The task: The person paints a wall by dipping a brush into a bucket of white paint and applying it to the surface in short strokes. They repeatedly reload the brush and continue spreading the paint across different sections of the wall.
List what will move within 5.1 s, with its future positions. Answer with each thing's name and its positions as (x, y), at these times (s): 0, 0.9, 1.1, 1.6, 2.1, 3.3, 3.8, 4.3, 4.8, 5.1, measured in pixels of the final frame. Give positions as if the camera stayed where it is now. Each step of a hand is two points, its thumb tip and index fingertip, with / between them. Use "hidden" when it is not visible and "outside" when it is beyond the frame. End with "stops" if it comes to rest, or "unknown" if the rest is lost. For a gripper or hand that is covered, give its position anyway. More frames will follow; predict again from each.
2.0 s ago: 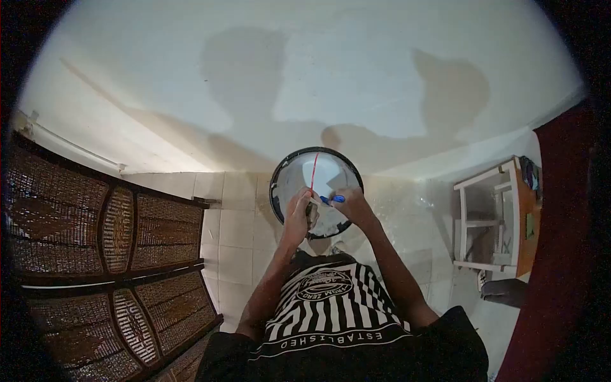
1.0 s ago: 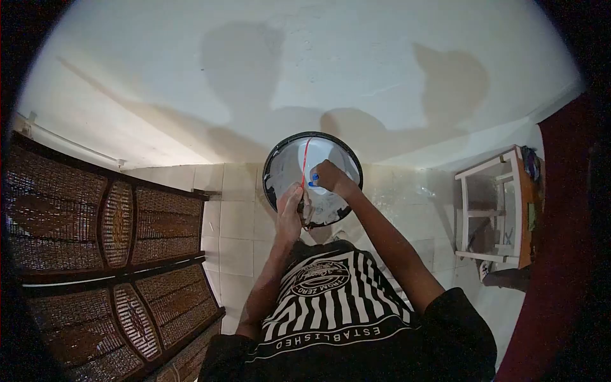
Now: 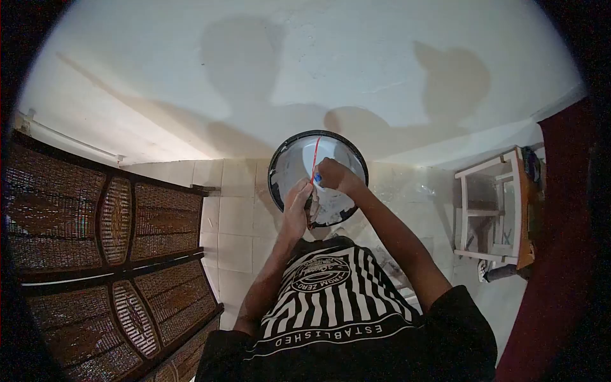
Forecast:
black paint bucket with red handle: (318, 179) (311, 177) (308, 176) (307, 175) (305, 176) (307, 180) stops
blue-handled paintbrush: (317, 180) (330, 185) (329, 188) (329, 195) (326, 197) (326, 203) stops
left hand: (306, 183)/(313, 197) (303, 180)/(311, 195) (301, 178)/(310, 194) (319, 185)/(306, 194) (316, 183)/(305, 192) (317, 185)/(306, 192) stops
right hand: (320, 182)/(322, 176) (332, 181)/(336, 184) (333, 184)/(337, 188) (332, 194)/(335, 189) (333, 197)/(332, 193) (332, 204)/(331, 198) stops

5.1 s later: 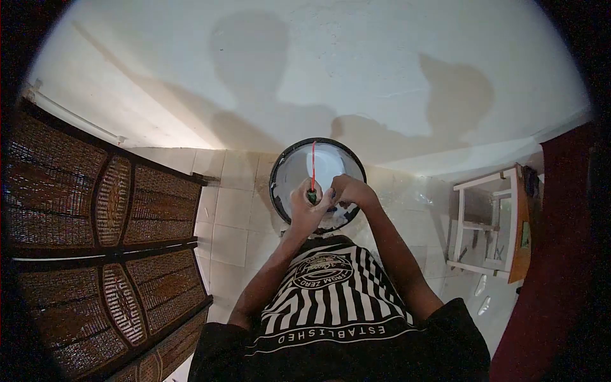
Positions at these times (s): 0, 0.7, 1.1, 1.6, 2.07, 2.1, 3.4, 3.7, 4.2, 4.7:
black paint bucket with red handle: (317, 185) (317, 183) (314, 174) (299, 180) (295, 176) (294, 176) (295, 187) (297, 188) (300, 193) (309, 199)
blue-handled paintbrush: (332, 208) (331, 205) (328, 193) (323, 183) (319, 190) (319, 190) (313, 204) (314, 207) (316, 212) (316, 202)
right hand: (332, 208)/(337, 199) (329, 196)/(338, 199) (331, 187)/(335, 183) (333, 183)/(332, 176) (323, 190)/(328, 185) (323, 190)/(327, 185) (308, 195)/(312, 191) (305, 199)/(312, 194) (310, 204)/(317, 202) (302, 200)/(299, 196)

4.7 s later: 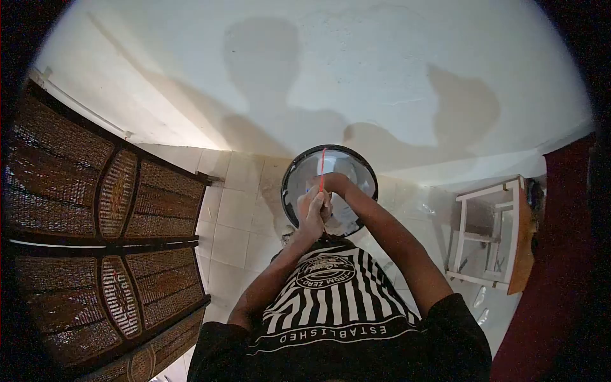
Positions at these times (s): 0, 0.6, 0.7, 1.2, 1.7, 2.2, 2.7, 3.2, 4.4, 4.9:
black paint bucket with red handle: (329, 191) (338, 189) (337, 188) (331, 185) (334, 187) (330, 186) (325, 184) (327, 183) (320, 181) (322, 186)
blue-handled paintbrush: (328, 200) (329, 188) (331, 186) (347, 193) (344, 197) (343, 199) (342, 197) (339, 195) (334, 204) (333, 193)
left hand: (318, 190)/(324, 203) (342, 199)/(343, 213) (342, 198)/(343, 212) (336, 188)/(337, 202) (335, 189)/(333, 202) (333, 190)/(332, 202) (328, 184)/(328, 196) (326, 182)/(326, 194) (318, 180)/(319, 189) (328, 187)/(328, 195)
right hand: (314, 199)/(311, 195) (331, 182)/(335, 179) (334, 182)/(338, 180) (345, 180)/(351, 192) (348, 178)/(352, 195) (350, 185)/(353, 196) (351, 200)/(349, 197) (346, 199)/(344, 196) (336, 196)/(338, 197) (329, 198)/(333, 199)

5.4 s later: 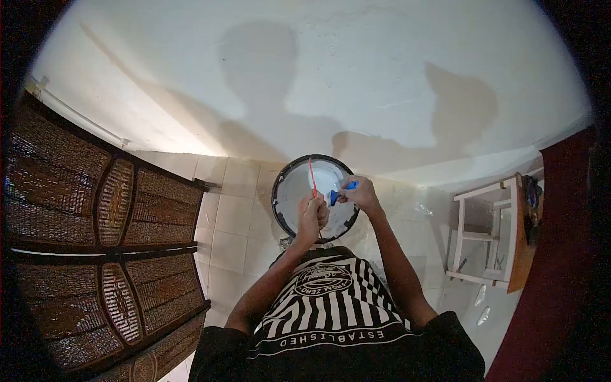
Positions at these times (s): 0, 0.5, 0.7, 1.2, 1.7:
black paint bucket with red handle: (315, 199) (324, 203) (327, 199) (349, 185) (336, 160)
blue-handled paintbrush: (334, 197) (339, 208) (341, 206) (359, 198) (351, 177)
left hand: (320, 195)/(319, 204) (332, 194)/(332, 205) (332, 185)/(330, 196) (354, 164)/(349, 174) (340, 140)/(337, 152)
right hand: (340, 192)/(344, 191) (343, 209)/(342, 205) (343, 211)/(343, 204) (357, 207)/(356, 197) (362, 182)/(360, 179)

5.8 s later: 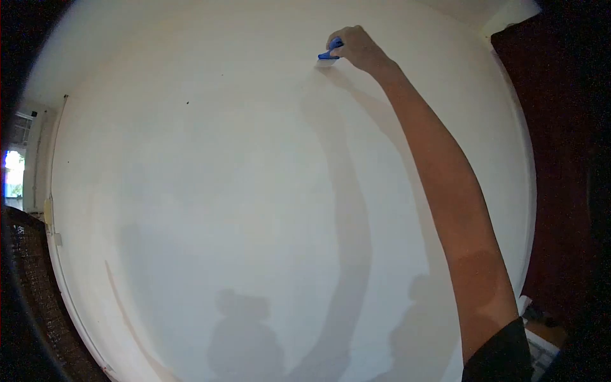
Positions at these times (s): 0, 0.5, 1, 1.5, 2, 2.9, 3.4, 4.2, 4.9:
blue-handled paintbrush: hidden hidden (373, 141) (371, 207) (353, 250) (316, 265) (310, 269) (308, 287) (318, 277)

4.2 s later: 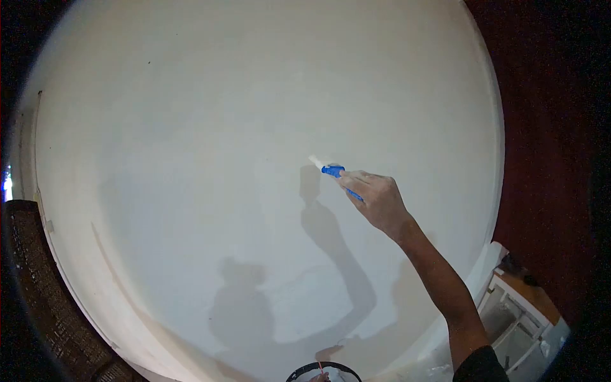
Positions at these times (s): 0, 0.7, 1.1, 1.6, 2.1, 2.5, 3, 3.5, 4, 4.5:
black paint bucket with red handle: (324, 374) (341, 369) (323, 380) outside (325, 378) (316, 361) (324, 356) hidden hidden hidden
blue-handled paintbrush: (334, 171) (337, 168) (347, 169) (361, 201) (378, 229) (366, 220) (350, 226) (305, 260) hidden (347, 175)
left hand: (323, 371)/(325, 380) (328, 370)/(331, 378) (328, 372)/(331, 380) outside (319, 376)/outside (315, 358)/(314, 365) (318, 348)/(321, 356) outside outside outside
right hand: (349, 189)/(346, 180) (353, 186)/(351, 180) (359, 185)/(357, 178) (369, 217)/(368, 210) (386, 244)/(385, 239) (376, 235)/(372, 229) (366, 238)/(364, 239) (322, 272)/(337, 265) unknown

